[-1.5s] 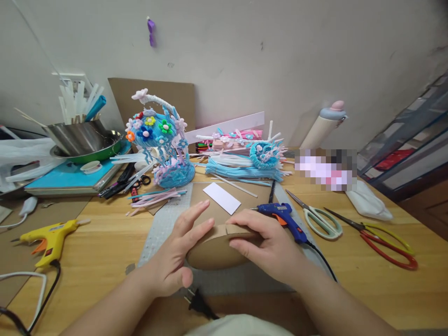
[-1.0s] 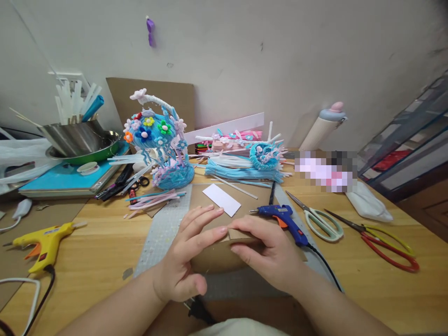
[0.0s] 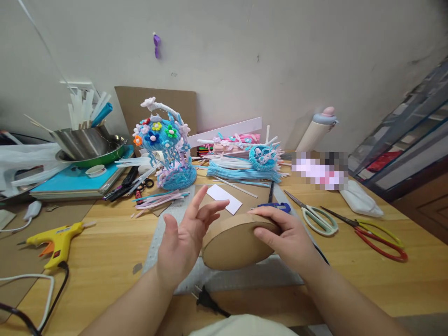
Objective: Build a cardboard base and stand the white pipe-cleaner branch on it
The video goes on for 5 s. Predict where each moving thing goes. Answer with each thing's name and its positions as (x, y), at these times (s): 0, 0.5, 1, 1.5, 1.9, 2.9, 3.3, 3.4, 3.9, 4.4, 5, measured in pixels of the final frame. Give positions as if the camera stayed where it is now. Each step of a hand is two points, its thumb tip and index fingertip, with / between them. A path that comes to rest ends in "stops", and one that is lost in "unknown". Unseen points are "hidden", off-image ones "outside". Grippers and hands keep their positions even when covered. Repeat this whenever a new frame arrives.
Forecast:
round cardboard base: (238, 242) (245, 241) (242, 236) (238, 245) (236, 246) (236, 248) (237, 247) (239, 244) (242, 240) (237, 237) (230, 261)
left hand: (165, 209)/(209, 187) (182, 200)/(186, 228) (212, 223)/(207, 215) (208, 220)/(208, 226) (205, 217)/(206, 225) (194, 207)/(193, 219) (196, 211)/(193, 225) (194, 208)/(190, 227) (179, 211)/(177, 214) (212, 229)/(210, 207) (217, 256)/(231, 232)
right hand: (253, 228)/(248, 215) (256, 222)/(254, 213) (267, 211)/(262, 205) (262, 226)/(261, 221) (259, 228)/(258, 222) (259, 229)/(255, 224) (259, 228)/(257, 224) (262, 229)/(259, 224) (267, 230)/(259, 223) (262, 231)/(259, 221) (244, 271)/(230, 251)

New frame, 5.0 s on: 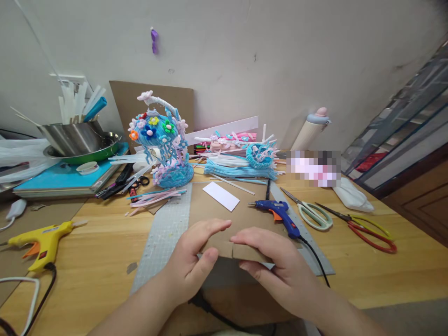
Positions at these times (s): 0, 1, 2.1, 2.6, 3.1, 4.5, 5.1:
round cardboard base: (231, 254) (247, 249) (231, 236) (233, 237) (232, 238) (237, 230) (235, 230)
left hand: (217, 249)/(231, 225) (167, 217)/(175, 209) (225, 234)/(236, 210) (228, 239)/(240, 216) (226, 239)/(236, 219) (202, 207)/(211, 184) (189, 185)/(203, 188)
right hand: (245, 264)/(231, 244) (271, 283)/(256, 268) (243, 229)/(238, 214) (246, 233)/(240, 222) (247, 232)/(241, 221) (220, 199)/(210, 201) (219, 195)/(211, 198)

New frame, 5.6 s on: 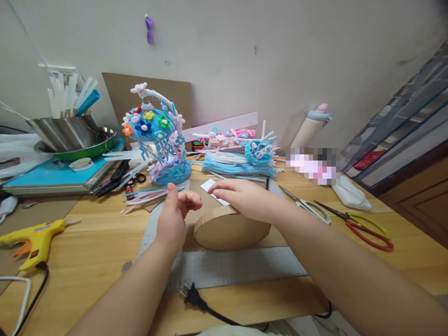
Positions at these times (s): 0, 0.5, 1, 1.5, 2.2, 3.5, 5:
round cardboard base: (231, 229) (234, 226) (231, 229) (229, 228) (229, 214) (210, 234) (190, 249)
left hand: (174, 184)/(199, 208) (222, 226)/(232, 210) (222, 229)/(232, 211) (222, 226)/(231, 209) (215, 233)/(232, 240) (199, 206)/(196, 199) (183, 291)/(179, 310)
right hand: (214, 190)/(206, 193) (238, 157)/(221, 171) (245, 214)/(237, 208) (244, 209)/(240, 211) (256, 206)/(240, 202) (287, 222)/(284, 214) unknown

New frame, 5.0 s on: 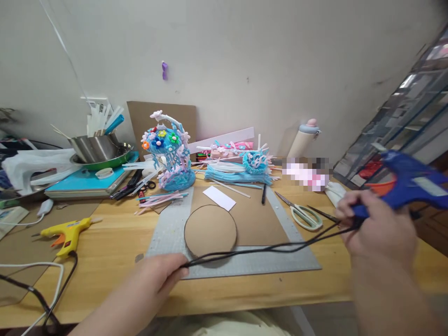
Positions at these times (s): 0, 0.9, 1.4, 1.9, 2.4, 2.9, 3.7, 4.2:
blue glue gun: hidden (233, 212) (211, 205) (152, 223) (154, 223) (198, 242) (219, 239) (218, 239)
left hand: (186, 268)/(184, 284) (218, 245)/(204, 203) (219, 228)/(199, 207) (180, 222)/(180, 212) (179, 224)/(174, 224) (169, 253)/(172, 242) (185, 250)/(175, 234) (170, 238)/(163, 238)

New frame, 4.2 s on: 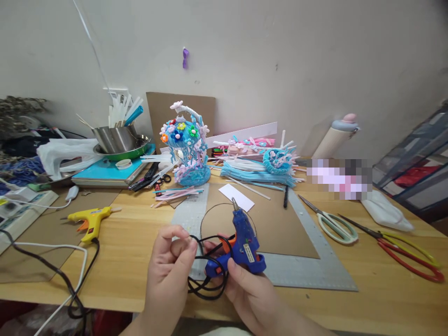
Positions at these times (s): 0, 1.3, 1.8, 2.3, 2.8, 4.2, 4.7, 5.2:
round cardboard base: (225, 228) (225, 228) (225, 228) (225, 228) (225, 228) (234, 248) (228, 245) (243, 189)
blue glue gun: (243, 245) (65, 150) (26, 135) (56, 145) (95, 158) stops
small white card: (237, 197) (237, 197) (237, 197) (237, 197) (237, 197) (241, 191) (343, 201) (342, 204)
left hand: (192, 239)/(184, 238) (96, 173)/(75, 177) (59, 141)/(26, 150) unknown
right hand: (229, 259)/(224, 236) (234, 265)/(226, 260) unknown

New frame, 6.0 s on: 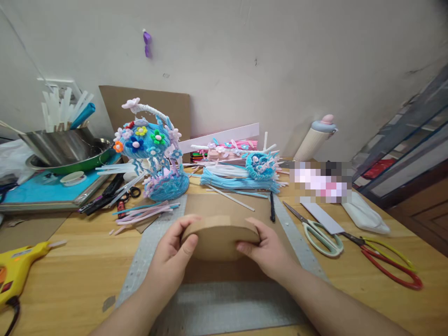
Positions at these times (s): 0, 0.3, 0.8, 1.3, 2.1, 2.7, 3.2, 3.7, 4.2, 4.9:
round cardboard base: (220, 238) (256, 201) (263, 193) (277, 185) (289, 179) (257, 251) (255, 244) (219, 245) (223, 251) (226, 229)
rectangular cardboard sheet: (227, 261) (227, 261) (227, 261) (227, 261) (244, 241) (232, 240) (236, 259) (232, 277) stops
left hand: (193, 230)/(199, 220) (226, 266)/(210, 229) outside/(292, 280) (271, 287)/(266, 240) (222, 303)/(225, 256) (179, 245)/(179, 235) (194, 270)/(188, 261) (204, 262)/(200, 228) (187, 225)/(180, 217) (165, 233)/(167, 214)
right hand: (237, 242)/(237, 228) (267, 208)/(270, 200) (279, 198)/(281, 191) (296, 191)/(300, 181) (313, 182)/(319, 171) (259, 220)/(255, 228) (259, 216)/(258, 222) (246, 250)/(240, 233) (241, 229)/(238, 214) (252, 249)/(244, 234)

